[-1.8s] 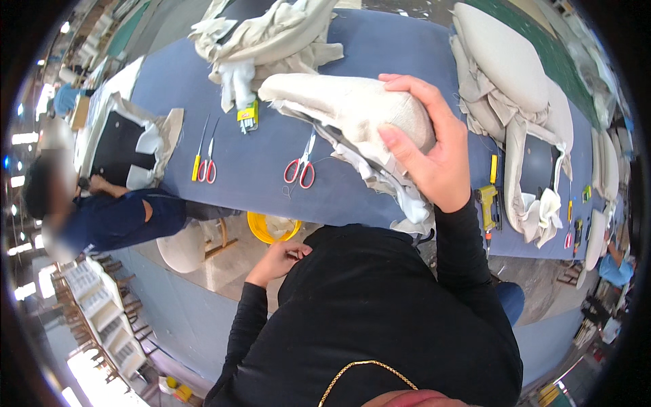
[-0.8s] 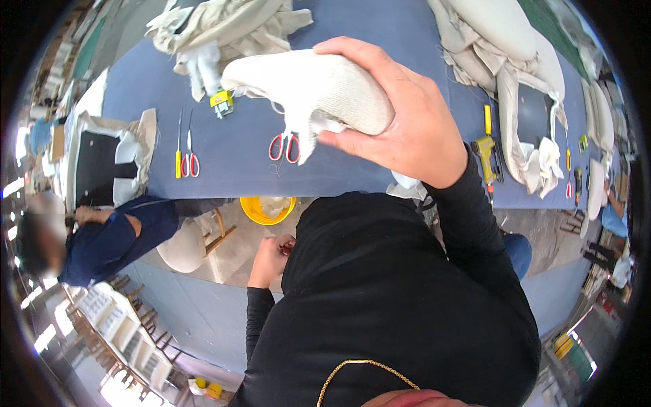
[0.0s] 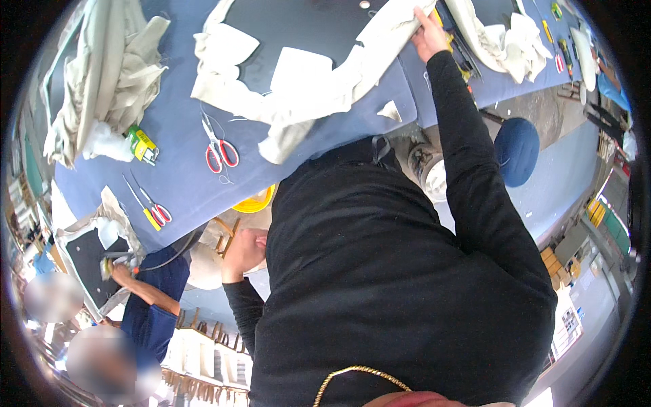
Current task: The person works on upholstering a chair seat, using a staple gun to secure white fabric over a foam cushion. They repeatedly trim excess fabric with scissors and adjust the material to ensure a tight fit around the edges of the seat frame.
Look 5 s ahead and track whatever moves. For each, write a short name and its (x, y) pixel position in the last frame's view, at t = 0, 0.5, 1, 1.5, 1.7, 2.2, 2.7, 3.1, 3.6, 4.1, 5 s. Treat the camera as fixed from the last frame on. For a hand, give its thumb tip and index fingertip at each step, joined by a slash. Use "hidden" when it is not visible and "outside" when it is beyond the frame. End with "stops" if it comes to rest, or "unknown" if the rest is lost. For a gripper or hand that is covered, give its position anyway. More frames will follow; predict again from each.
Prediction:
left hand: (268, 245)/(274, 241) (348, 164)/(345, 157) (365, 169)/(364, 159) (371, 147)/(362, 143) (367, 149)/(362, 143) (361, 153)/(357, 148) (360, 145)/(355, 140) (360, 147)/(355, 142) (345, 155)/(341, 152) (347, 149)/(345, 145) (343, 155)/(345, 152)
right hand: (417, 9)/(414, 2) (369, 155)/(371, 155) (382, 155)/(385, 152) (372, 117)/(381, 124) (377, 120)/(387, 128) (371, 135)/(385, 138) (357, 131)/(374, 125) (417, 152)/(420, 147) (413, 183)/(410, 167) (348, 132)/(351, 124) (358, 149)/(359, 141)

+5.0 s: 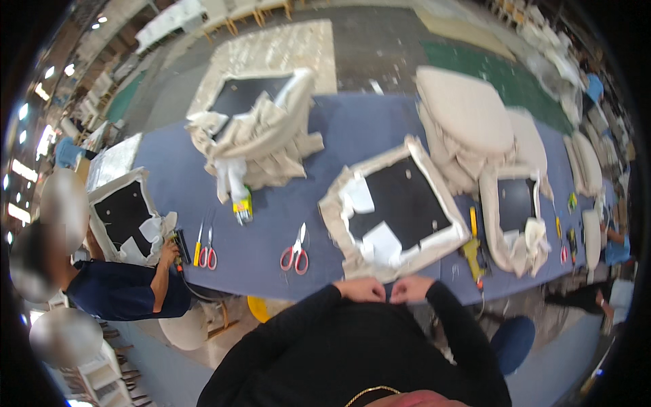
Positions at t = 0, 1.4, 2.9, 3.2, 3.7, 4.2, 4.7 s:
left hand: (381, 303)/(382, 303) (378, 311)/(380, 307) (364, 315)/(369, 310) (361, 316)/(364, 311) (363, 314)/(365, 311) (365, 314)/(363, 312) (351, 274)/(350, 273)
right hand: (392, 304)/(393, 301) (401, 305)/(403, 312) (388, 313)/(388, 309) (384, 313)/(382, 309) (388, 315)/(385, 313) (387, 316)/(385, 314) (409, 287)/(407, 284)

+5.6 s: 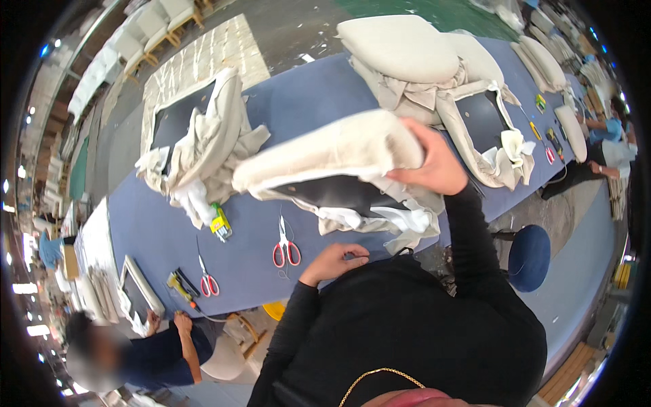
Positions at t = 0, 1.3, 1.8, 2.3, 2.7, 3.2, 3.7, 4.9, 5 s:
chair seat with cream fabric and black base: (341, 178) (309, 188) (302, 194) (315, 196) (314, 199) (324, 185) (322, 182) (341, 171) (338, 172)
left hand: (366, 261)/(367, 255) (315, 182)/(303, 175) (314, 170)/(308, 156) (319, 189)/(295, 156) (327, 203)/(323, 181) (336, 139)/(342, 124) (352, 144)/(355, 123) (363, 130)/(364, 114) (365, 131)/(365, 114)
right hand: (389, 172)/(389, 121) (323, 161)/(311, 118) (312, 142)/(299, 118) (340, 154)/(321, 120) (341, 168)/(331, 104) (343, 164)/(354, 145) (361, 159)/(370, 155) (368, 141)/(377, 139) (371, 142)/(379, 139)

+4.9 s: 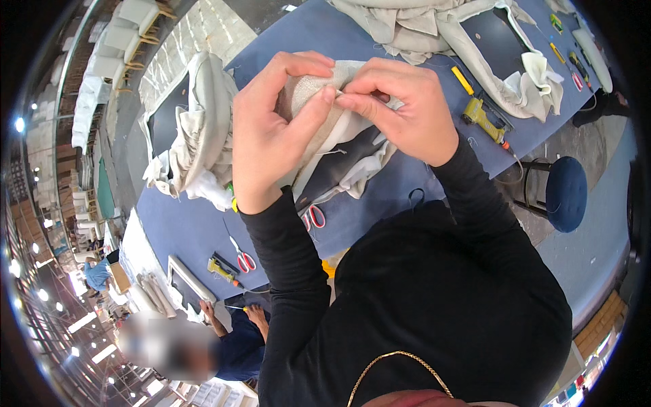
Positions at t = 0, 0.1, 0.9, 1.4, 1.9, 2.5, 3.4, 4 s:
chair seat with cream fabric and black base: (331, 137) (328, 138) (341, 119) (366, 113) (365, 127) (378, 127) stops
yellow pneumatic staple gun: (485, 119) (485, 119) (485, 119) (485, 119) (478, 114) (502, 96) (477, 99) (468, 98)
left hand: (330, 93)/(324, 73) (331, 95)/(326, 73) (352, 77)/(339, 50) (388, 62)/(367, 38) (420, 43)/(394, 12) (418, 54)/(397, 18) (407, 62)/(395, 19) (403, 63)/(391, 13)
right hand: (341, 105)/(354, 98) (344, 105)/(356, 98) (366, 77)/(368, 76) (457, 102)/(459, 94) (482, 128)/(485, 107) (459, 107)/(461, 87) (451, 121)/(470, 82) (457, 126)/(465, 77)

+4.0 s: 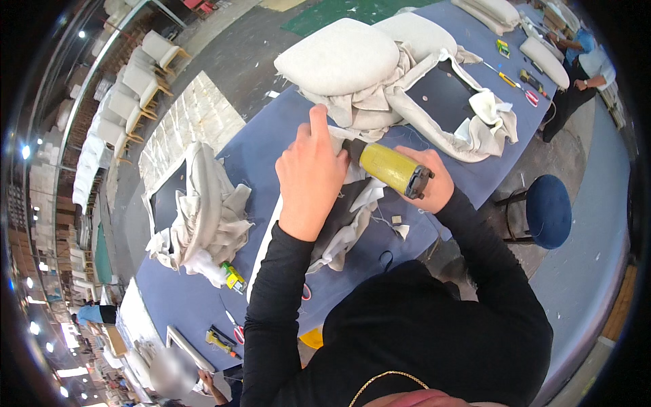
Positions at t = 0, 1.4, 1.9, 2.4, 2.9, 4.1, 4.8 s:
chair seat with cream fabric and black base: (323, 207) (305, 290) (347, 225) (290, 266) (296, 241) (303, 268) (296, 268)
yellow pneumatic staple gun: (390, 169) hidden (393, 254) stops
scissors with red and white handles: (305, 290) (305, 290) (305, 290) (305, 290) (305, 290) (296, 288) (247, 309)
left hand: (339, 153)/(322, 116) (327, 359)/(329, 339) (272, 295)/(262, 286) (276, 274)/(250, 254) (301, 249)/(258, 232) (306, 291)/(298, 294) (295, 292)/(277, 283)
right hand: (398, 192)/(394, 149) (357, 301)/(317, 249) (415, 154)/(404, 142) (428, 125)/(427, 111) (297, 240)/(288, 203) (318, 258)/(313, 248) (314, 274)/(303, 257)

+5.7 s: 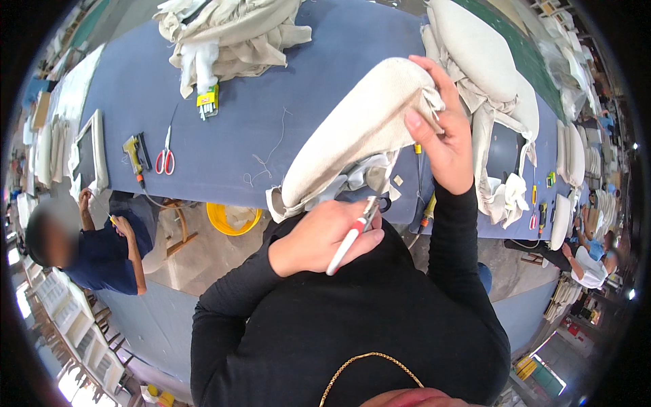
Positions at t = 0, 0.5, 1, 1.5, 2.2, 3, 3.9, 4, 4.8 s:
scissors with red and white handles: (364, 222) (374, 194) (383, 187) (386, 186) (379, 193) (378, 189) (367, 183) (367, 183) (356, 192)
left hand: (377, 234)/(373, 228) (385, 211)/(373, 208) (383, 207)/(366, 206) (382, 211)/(372, 204) (380, 220)/(377, 209) (380, 216)/(376, 209) (368, 209)/(350, 209) (367, 210)/(347, 209) (361, 217)/(341, 219)
right hand: (403, 119)/(404, 103) (407, 123)/(400, 114) (418, 145)/(410, 129) (429, 153)/(411, 132) (442, 152)/(412, 124) (433, 162)/(406, 150) (426, 155)/(404, 156) (426, 155)/(405, 156) (406, 171)/(397, 167)

